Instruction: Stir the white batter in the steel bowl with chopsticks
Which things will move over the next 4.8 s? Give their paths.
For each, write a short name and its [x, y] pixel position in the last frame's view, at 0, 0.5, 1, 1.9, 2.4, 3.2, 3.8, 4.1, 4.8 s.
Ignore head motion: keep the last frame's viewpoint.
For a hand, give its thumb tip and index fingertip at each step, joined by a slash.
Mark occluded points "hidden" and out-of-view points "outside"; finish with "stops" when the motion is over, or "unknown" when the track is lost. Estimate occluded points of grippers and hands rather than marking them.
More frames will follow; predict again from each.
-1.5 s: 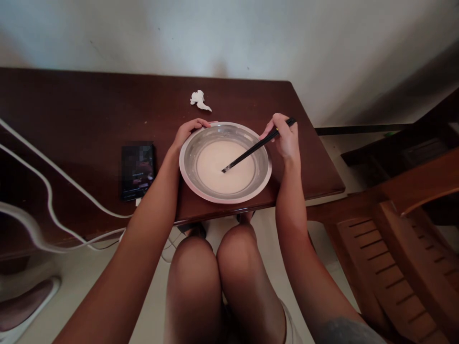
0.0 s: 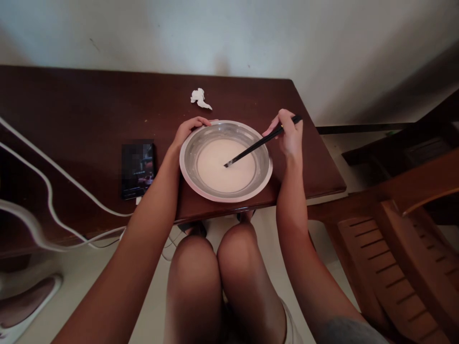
pair of black chopsticks: [263, 141] [250, 142] [262, 135] [258, 142] [251, 140] [257, 137] [252, 146] [257, 146] [260, 146]
right hand: [285, 108]/[269, 129] [274, 114]/[262, 131] [283, 109]/[269, 123] [285, 109]/[267, 129] [277, 113]/[265, 131] [280, 110]/[268, 129] [274, 115]/[264, 134] [276, 112]/[267, 134] [277, 112]/[269, 134]

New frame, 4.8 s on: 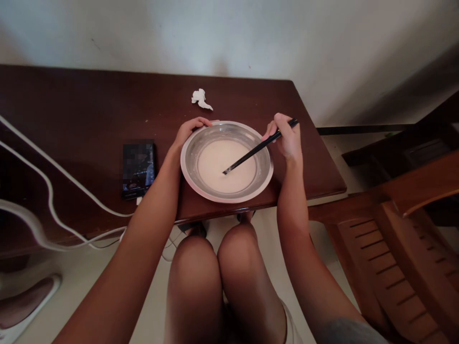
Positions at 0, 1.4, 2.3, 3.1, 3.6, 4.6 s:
pair of black chopsticks: [261, 146] [263, 142] [252, 148] [252, 143] [265, 141] [253, 139]
right hand: [279, 112]/[270, 135] [283, 112]/[271, 132] [271, 116]/[264, 135] [277, 113]/[266, 134] [289, 110]/[274, 133] [280, 112]/[275, 117]

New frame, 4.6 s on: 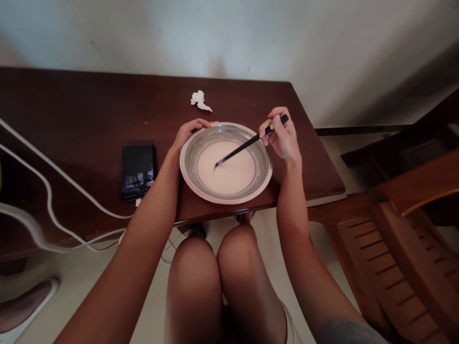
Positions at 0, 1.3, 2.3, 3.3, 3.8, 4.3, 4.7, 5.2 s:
pair of black chopsticks: [252, 140] [266, 140] [256, 138] [254, 148] [250, 141] [260, 141] [259, 144] [249, 146]
right hand: [278, 113]/[274, 119] [290, 107]/[278, 121] [283, 108]/[270, 123] [276, 113]/[266, 130] [276, 112]/[264, 128] [287, 110]/[270, 127] [282, 112]/[267, 128] [271, 115]/[261, 131]

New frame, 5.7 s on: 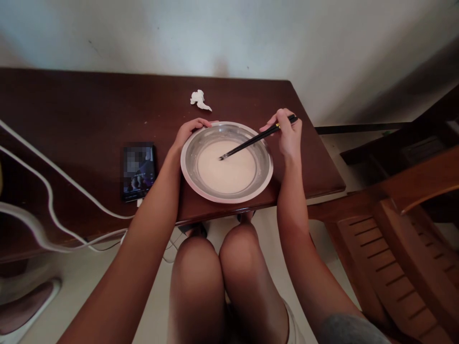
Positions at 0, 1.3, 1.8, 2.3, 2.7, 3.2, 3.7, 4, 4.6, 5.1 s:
pair of black chopsticks: [258, 138] [250, 145] [259, 137] [258, 145] [253, 146] [252, 139] [263, 140] [260, 137] [251, 144] [262, 138]
right hand: [285, 109]/[268, 126] [273, 113]/[262, 129] [284, 110]/[268, 126] [281, 109]/[266, 128] [276, 113]/[263, 129] [277, 112]/[264, 127] [287, 108]/[270, 123] [286, 108]/[270, 124] [277, 112]/[262, 128] [288, 108]/[270, 125]

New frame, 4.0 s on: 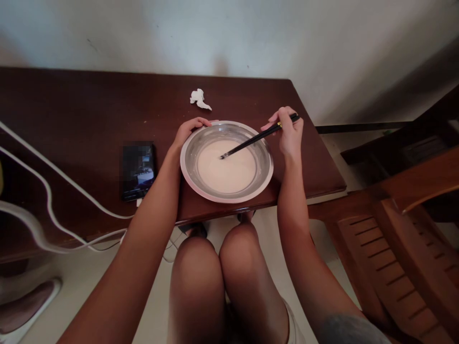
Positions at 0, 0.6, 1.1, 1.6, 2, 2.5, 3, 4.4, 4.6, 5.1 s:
pair of black chopsticks: [260, 137] [251, 144] [262, 137] [252, 146] [251, 144] [261, 137] [261, 145] [262, 138] [249, 144] [255, 137]
right hand: [286, 107]/[270, 123] [277, 111]/[262, 127] [288, 107]/[270, 124] [279, 111]/[263, 128] [278, 110]/[263, 127] [293, 108]/[271, 124] [285, 109]/[268, 127] [290, 105]/[272, 123] [274, 109]/[262, 126] [279, 105]/[268, 123]

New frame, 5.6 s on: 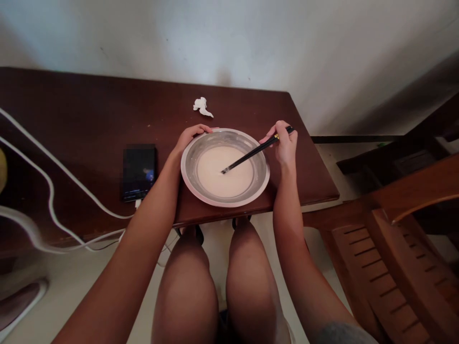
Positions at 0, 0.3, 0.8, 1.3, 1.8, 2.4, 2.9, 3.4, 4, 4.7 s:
pair of black chopsticks: [257, 149] [255, 145] [256, 151] [248, 154] [255, 146] [248, 153] [253, 145] [257, 149] [249, 149] [248, 150]
right hand: [278, 119]/[267, 137] [278, 119]/[267, 135] [277, 121]/[266, 138] [270, 124]/[260, 139] [279, 120]/[265, 135] [271, 123]/[260, 138] [276, 121]/[264, 135] [282, 120]/[266, 135] [276, 122]/[261, 135] [270, 123]/[259, 134]

